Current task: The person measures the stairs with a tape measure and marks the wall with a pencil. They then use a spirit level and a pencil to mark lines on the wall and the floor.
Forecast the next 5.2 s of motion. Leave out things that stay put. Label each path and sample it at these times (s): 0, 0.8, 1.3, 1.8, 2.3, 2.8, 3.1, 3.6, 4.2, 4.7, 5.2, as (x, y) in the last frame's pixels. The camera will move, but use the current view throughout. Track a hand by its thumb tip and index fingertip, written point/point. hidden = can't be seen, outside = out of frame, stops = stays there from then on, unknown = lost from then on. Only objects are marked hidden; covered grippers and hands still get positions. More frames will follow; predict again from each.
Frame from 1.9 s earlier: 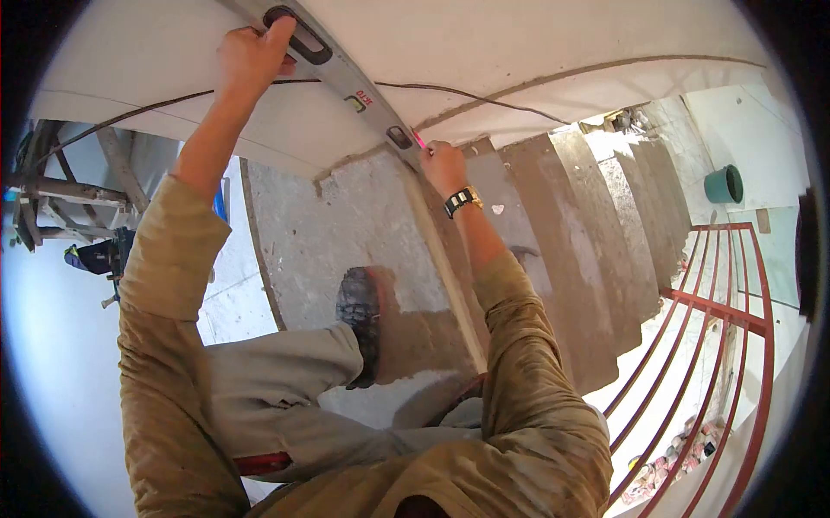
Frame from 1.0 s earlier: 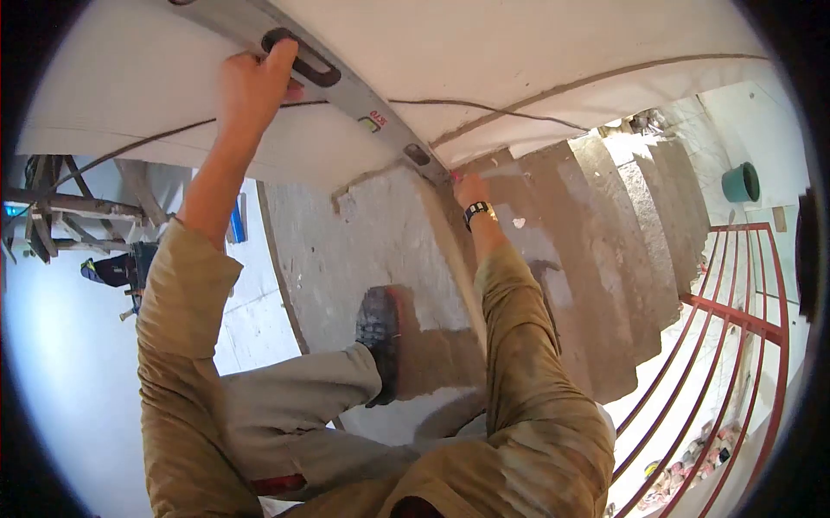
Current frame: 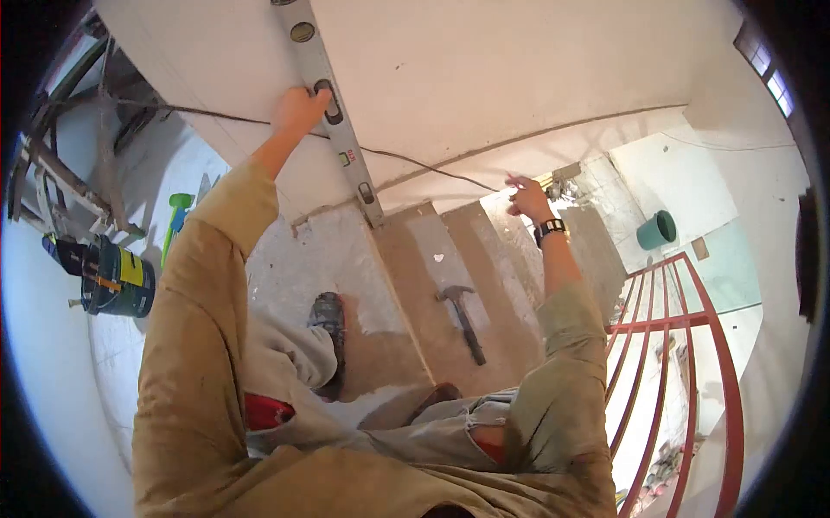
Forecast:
silver spirit level: (348, 157) (458, 161) (486, 161) (394, 207) (310, 244) (266, 161) (190, 209) (200, 318) (197, 290) stops
pink pencil: (514, 179) (483, 165) (453, 154) (387, 233) (363, 211) (334, 185) (273, 228) hidden hidden hidden hidden
left hand: (326, 94)/(310, 108) (466, 72)/(441, 80) (460, 96)/(446, 98) (323, 205)/(356, 166) (238, 271)/(249, 243) (198, 229)/(182, 183) (195, 223)/(192, 189) (207, 320)/(206, 308) (198, 298)/(198, 285) (169, 318)/(155, 313) (168, 314)/(156, 309)
right hand: (515, 194)/(507, 186) (454, 168)/(456, 145) (476, 178)/(465, 166) (412, 224)/(405, 215) (388, 239)/(400, 223) (309, 216)/(325, 207) (280, 266)/(282, 236) (539, 212)/(545, 225) (558, 255)/(559, 262) (548, 263)/(545, 262) (528, 287)/(531, 295)

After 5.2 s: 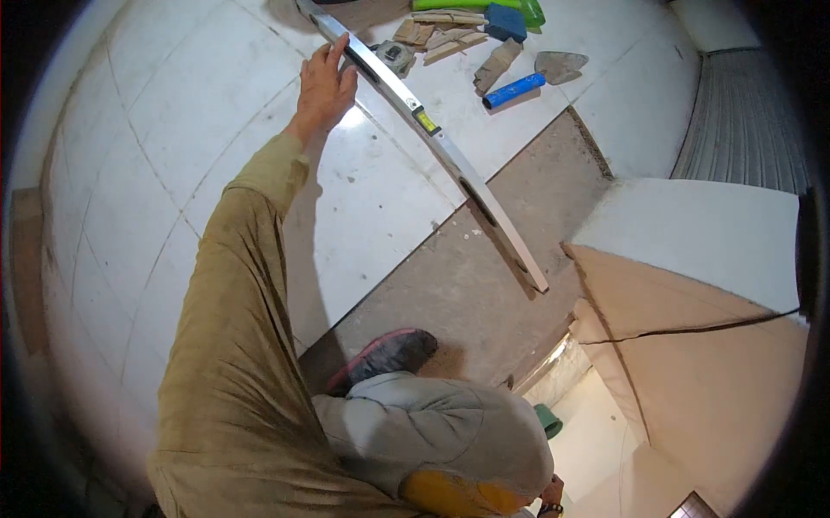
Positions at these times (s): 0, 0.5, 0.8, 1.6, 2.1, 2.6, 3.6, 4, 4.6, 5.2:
silver spirit level: (425, 123) (426, 122) (423, 122) (423, 120) (357, 166) (260, 81) (454, 164) (450, 156) stops
left hand: (352, 70)/(349, 39) (364, 68)/(359, 40) (359, 69)/(350, 40) (345, 64)/(344, 39) (399, 192)/(395, 184) (234, 139)/(226, 101) (366, 69)/(350, 40) (363, 74)/(341, 37) (369, 68)/(342, 34) (368, 66)/(342, 33)
right hand: (547, 472)/(542, 474) (568, 392)/(568, 388) (529, 286)/(543, 266) (532, 286)/(549, 257) (496, 352)/(503, 328) (565, 360)/(574, 349) (554, 304)/(568, 287) (555, 306)/(561, 294) (580, 360)/(577, 351) (574, 389)/(570, 390)

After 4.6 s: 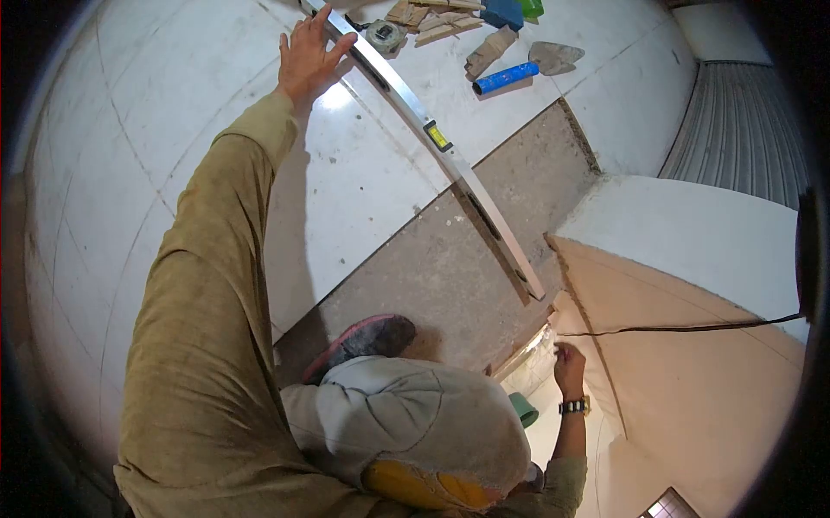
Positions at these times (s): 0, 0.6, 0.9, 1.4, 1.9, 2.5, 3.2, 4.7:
silver spirit level: (437, 137) (437, 137) (436, 137) (437, 137) (437, 137) (438, 136) (437, 136) (301, 159)
left hand: (359, 46)/(334, 11) (357, 44)/(334, 9) (354, 40)/(329, 8) (356, 42)/(329, 8) (358, 42)/(330, 8) (355, 42)/(330, 8) (356, 42)/(329, 7) (337, 162)/(331, 154)
right hand: (561, 352)/(558, 344) (553, 381)/(549, 382) (553, 306)/(540, 304) (551, 283)/(527, 279) (547, 289)/(527, 282) (547, 287)/(527, 281) (547, 288)/(528, 281) (469, 345)/(480, 321)

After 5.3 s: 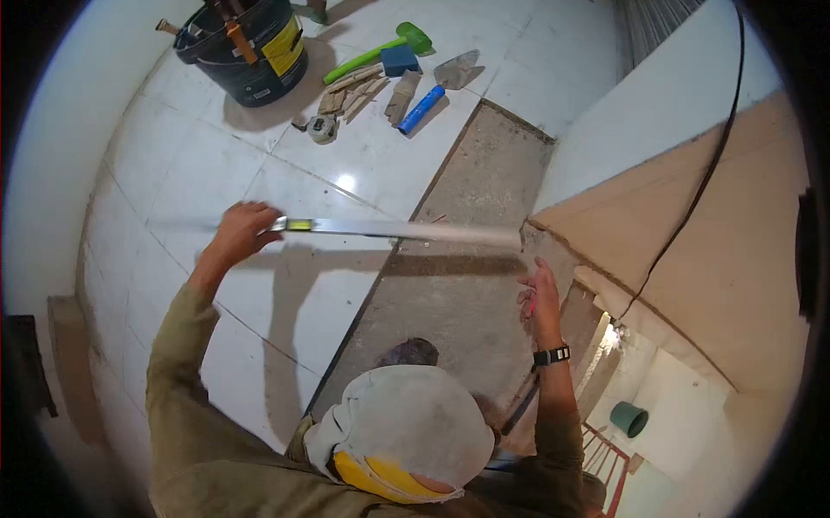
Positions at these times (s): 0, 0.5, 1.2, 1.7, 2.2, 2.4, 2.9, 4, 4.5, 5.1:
silver spirit level: (300, 225) (388, 196) (392, 196) (393, 196) (393, 196) (392, 196) (398, 193) (524, 209) stops
pink pencil: (527, 298) (549, 301) (539, 314) (523, 308) (520, 309) (521, 309) (531, 304) (569, 282) (561, 272) (553, 269)
left hand: (278, 237)/(277, 218) (361, 191)/(360, 173) (284, 144)/(265, 133) (286, 143)/(266, 132) (282, 140)/(264, 132) (282, 141)/(263, 131) (289, 142)/(270, 133) (394, 149)/(384, 128) (388, 151)/(394, 136) (413, 164)/(411, 148)
right hand: (536, 272)/(535, 262) (533, 298)/(541, 287) (558, 286)/(535, 295) (546, 283)/(527, 284) (542, 286)/(529, 286) (541, 286)/(528, 285) (553, 282)/(539, 283) (590, 256)/(580, 257) (581, 246)/(570, 248) (575, 244)/(562, 243)

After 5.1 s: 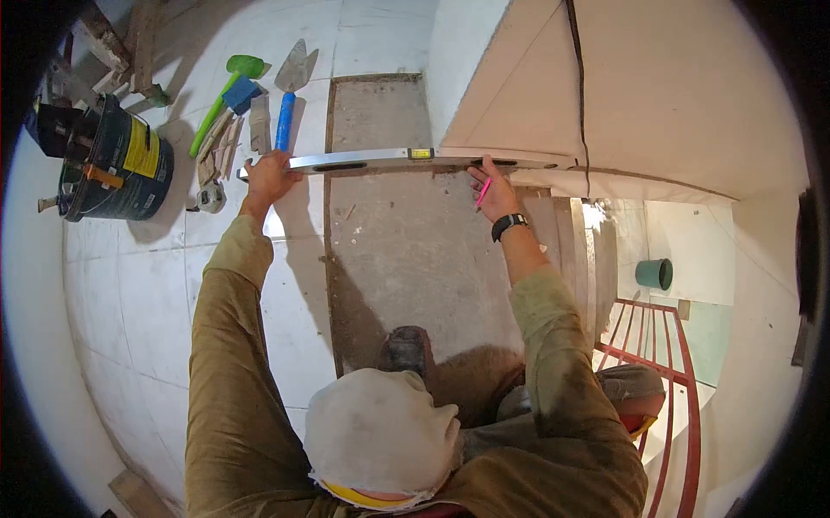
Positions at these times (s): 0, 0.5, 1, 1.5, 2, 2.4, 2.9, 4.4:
pink pencil: (484, 192) (481, 193) (481, 193) (480, 193) (479, 195) (480, 196) (495, 198) (528, 179)
right hand: (490, 156)/(479, 162) (489, 157)/(479, 162) (489, 156)/(479, 162) (489, 156)/(478, 160) (489, 157)/(480, 162) (491, 156)/(479, 161) (510, 173)/(492, 174) (522, 179)/(525, 174)

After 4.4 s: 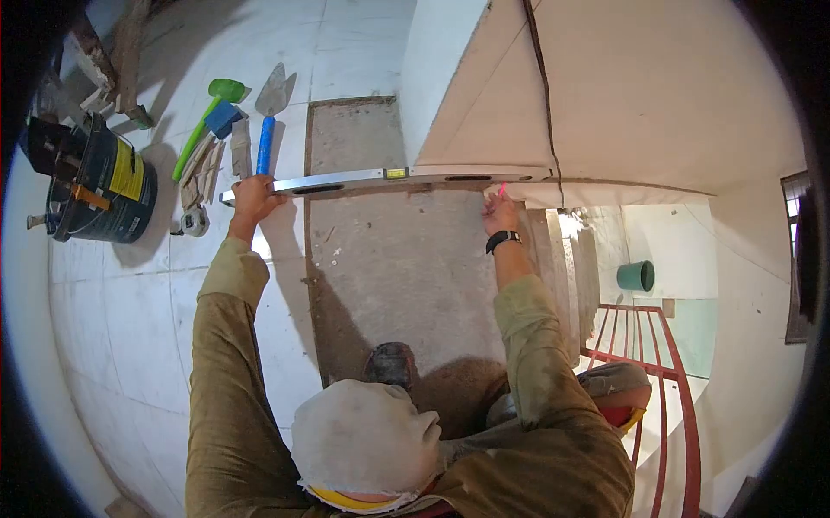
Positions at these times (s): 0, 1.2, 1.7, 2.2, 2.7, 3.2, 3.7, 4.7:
silver spirit level: (396, 175) (395, 174) (391, 174) (387, 173) (383, 174) (395, 174) (394, 173) (402, 263)
pink pencil: (502, 193) (410, 197) (497, 205) (507, 192) (506, 192) (461, 193) (382, 213) hidden
left hand: (284, 201)/(272, 190) (285, 199)/(272, 187) (283, 200)/(271, 188) (282, 198)/(269, 187) (280, 199)/(269, 187) (283, 200)/(269, 190) (282, 199)/(270, 188) (268, 296)/(258, 276)
right hand: (495, 194)/(498, 188) (410, 211)/(410, 203) (492, 214)/(492, 212) (505, 196)/(505, 194) (503, 194)/(503, 193) (460, 206)/(462, 200) (397, 221)/(397, 217) (608, 240)/(605, 239)

